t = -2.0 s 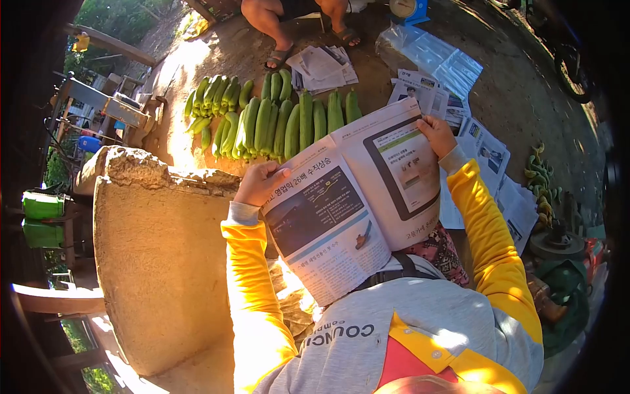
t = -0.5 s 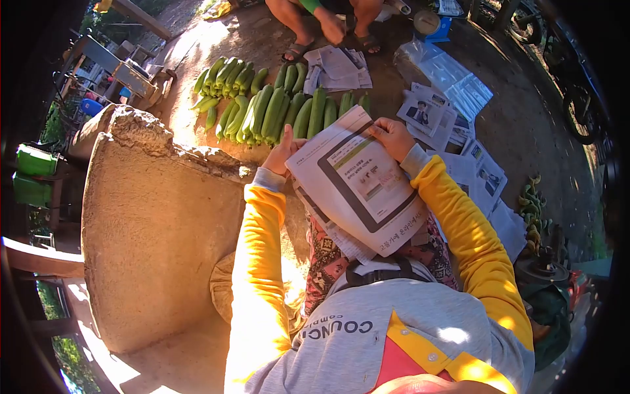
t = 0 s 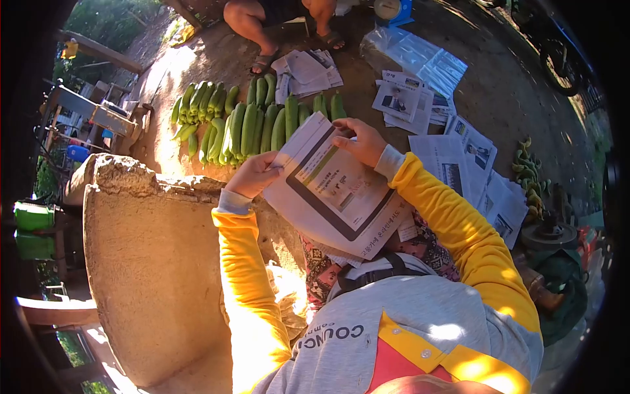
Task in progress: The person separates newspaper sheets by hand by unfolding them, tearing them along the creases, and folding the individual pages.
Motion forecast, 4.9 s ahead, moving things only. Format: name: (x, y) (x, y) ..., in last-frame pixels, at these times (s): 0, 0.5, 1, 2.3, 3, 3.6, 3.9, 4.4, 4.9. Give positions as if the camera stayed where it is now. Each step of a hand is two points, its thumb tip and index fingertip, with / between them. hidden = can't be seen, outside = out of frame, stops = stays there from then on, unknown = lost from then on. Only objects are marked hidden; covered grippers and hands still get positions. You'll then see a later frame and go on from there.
newspaper sheet with tablet advert: (335, 187) (373, 153) (438, 146) (394, 92) stops
newspaper sheet with dark photo and boxed article: (328, 228) (328, 228) (332, 208) (334, 183) (333, 163) (329, 167) (329, 167) (330, 169) (293, 154)
left hand: (284, 171)/(292, 160) (312, 134)/(312, 119) (320, 152)/(297, 144) (310, 150)/(303, 141) (321, 175)/(306, 146) (319, 176)/(308, 146) (327, 180)/(304, 149) (331, 180)/(307, 150) (321, 180)/(308, 158)
right hand: (335, 143)/(335, 128) (428, 153)/(420, 148) (455, 151)/(461, 151) (401, 131)/(395, 133) (327, 163)/(315, 144) (327, 168)/(317, 149) (328, 164)/(318, 156) (327, 160)/(318, 156) (334, 169)/(328, 159)

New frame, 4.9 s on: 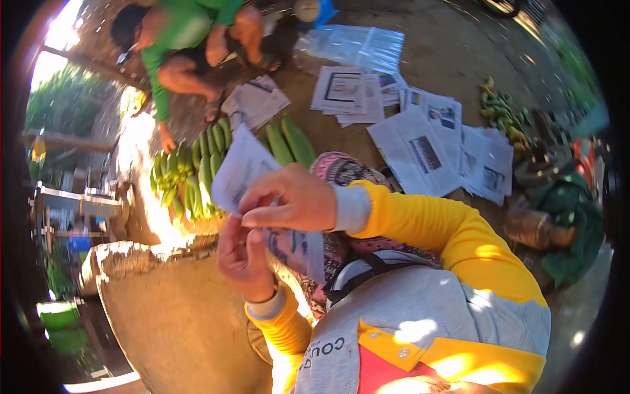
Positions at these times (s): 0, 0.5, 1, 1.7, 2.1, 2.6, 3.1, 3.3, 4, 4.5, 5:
newspaper sheet with dark photo and boxed article: (258, 192) (284, 176) (266, 198) (293, 184) (294, 181) (253, 199) (251, 205) (253, 205) (254, 208) (255, 207) (281, 180)
left hand: (252, 231)/(240, 212) (266, 217)/(246, 200) (271, 221)/(246, 202) (244, 236)/(247, 223) (240, 225)/(245, 231) (265, 222)/(256, 214) (272, 234)/(257, 214) (266, 231)/(256, 214) (262, 239)/(255, 221) (257, 231)/(255, 217) (198, 244)/(201, 240)
right hand: (251, 223)/(249, 213) (273, 204)/(269, 199) (260, 207)/(257, 202) (272, 232)/(266, 220) (278, 228)/(269, 209) (281, 213)/(264, 198) (280, 218)/(262, 207) (282, 223)/(264, 209) (283, 226)/(265, 212) (282, 225)/(266, 210) (339, 93)/(339, 103)

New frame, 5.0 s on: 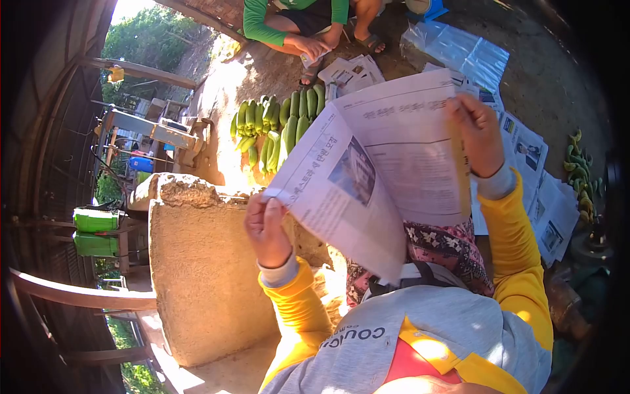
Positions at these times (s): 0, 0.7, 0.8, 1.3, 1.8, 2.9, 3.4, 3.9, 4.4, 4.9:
newspaper sheet with dark photo and boxed article: (374, 167) (401, 176) (403, 182) (395, 214) (407, 207) (404, 208) (414, 194) (389, 201) (393, 205) (388, 195)
left hand: (273, 200)/(277, 198) (355, 135)/(347, 133) (359, 135)/(352, 136) (358, 147)/(353, 155) (353, 146)/(343, 158) (333, 162)/(326, 174) (340, 154)/(332, 163) (359, 149)/(351, 154) (330, 140)/(358, 156) (351, 164)/(351, 161)
right hand: (449, 103)/(445, 112) (468, 89)/(467, 89) (464, 91)/(466, 78) (363, 158)/(373, 147) (424, 126)/(426, 124) (472, 159)/(477, 160) (559, 129)/(545, 121) (465, 114)/(456, 116) (383, 146)/(390, 141) (412, 157)/(415, 138)

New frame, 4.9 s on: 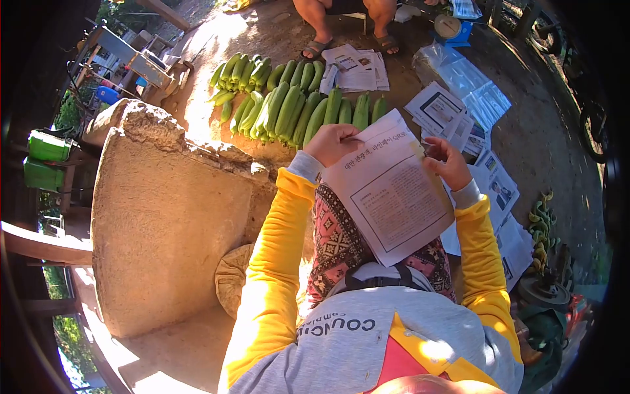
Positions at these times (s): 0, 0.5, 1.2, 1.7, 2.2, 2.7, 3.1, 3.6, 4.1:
newspaper sheet with dark photo and boxed article: (389, 189) (401, 188) (452, 156) (447, 99) stops
large newspaper sheet with group photo: (463, 212) (463, 212) (463, 212) (463, 212) (489, 202) (520, 212) (532, 202) (553, 173) (512, 171)
left hand: (360, 147)/(359, 144) (375, 139)/(373, 122) (357, 163)/(355, 157) (359, 160)/(358, 156) (361, 159)/(359, 155) (359, 159)/(357, 154) (358, 163)/(354, 158) (413, 197)/(405, 161) (347, 153)/(378, 148)
right hand: (424, 161)/(426, 144) (439, 189)/(433, 184) (468, 171)/(467, 172) (461, 181)/(464, 181) (439, 221)/(446, 218) (499, 206)/(501, 205) (520, 187)/(518, 186) (537, 147)/(528, 134) (495, 170)/(486, 159)

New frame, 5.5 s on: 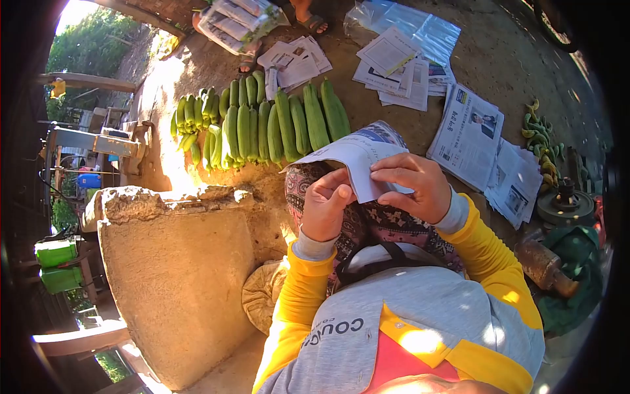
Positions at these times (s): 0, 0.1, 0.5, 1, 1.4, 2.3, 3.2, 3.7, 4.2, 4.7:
large newspaper sheet with group photo: (359, 156) (359, 157) (360, 154) (406, 113) (433, 72) (361, 96) (322, 179) (325, 173) (376, 178) (378, 185)
left hand: (344, 187)/(354, 167) (348, 187)/(355, 169) (354, 185)/(360, 177) (406, 227)/(409, 213) (342, 197)/(326, 173) (292, 162)/(318, 155) (290, 218)/(301, 213) (263, 203)/(271, 198) (270, 208)/(278, 203) (265, 198)/(270, 189)
right hand: (384, 202)/(379, 176) (383, 203)/(379, 178) (383, 201)/(380, 176) (484, 22)/(473, 19) unknown

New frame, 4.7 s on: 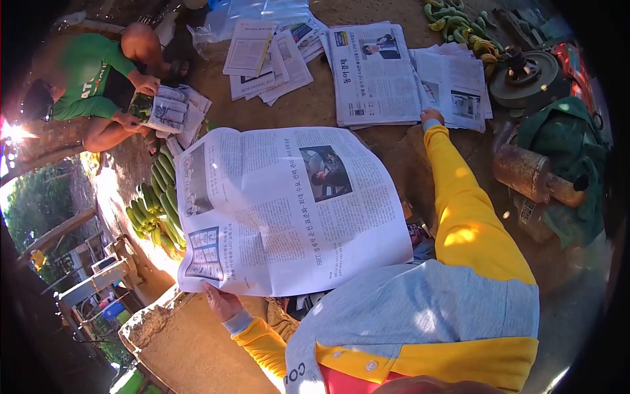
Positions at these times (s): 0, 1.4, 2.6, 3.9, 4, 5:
large newspaper sheet with group photo: (285, 210) (281, 214) (200, 288) (349, 221) (356, 220) (343, 204)
newspaper sheet with man's portrait: (374, 75) (366, 77) (235, 233) (268, 221) (270, 219) (268, 225)
left hand: (204, 285)/(205, 273) (226, 294)/(228, 284) (212, 289)/(214, 268) (224, 283)/(204, 270) (225, 282)/(207, 269) (224, 283)/(201, 272)
right hand: (420, 113)/(424, 112) (390, 43)/(385, 43) (253, 304)/(253, 297) (285, 138)/(280, 140) (298, 132)/(295, 138) (352, 123)/(349, 121)

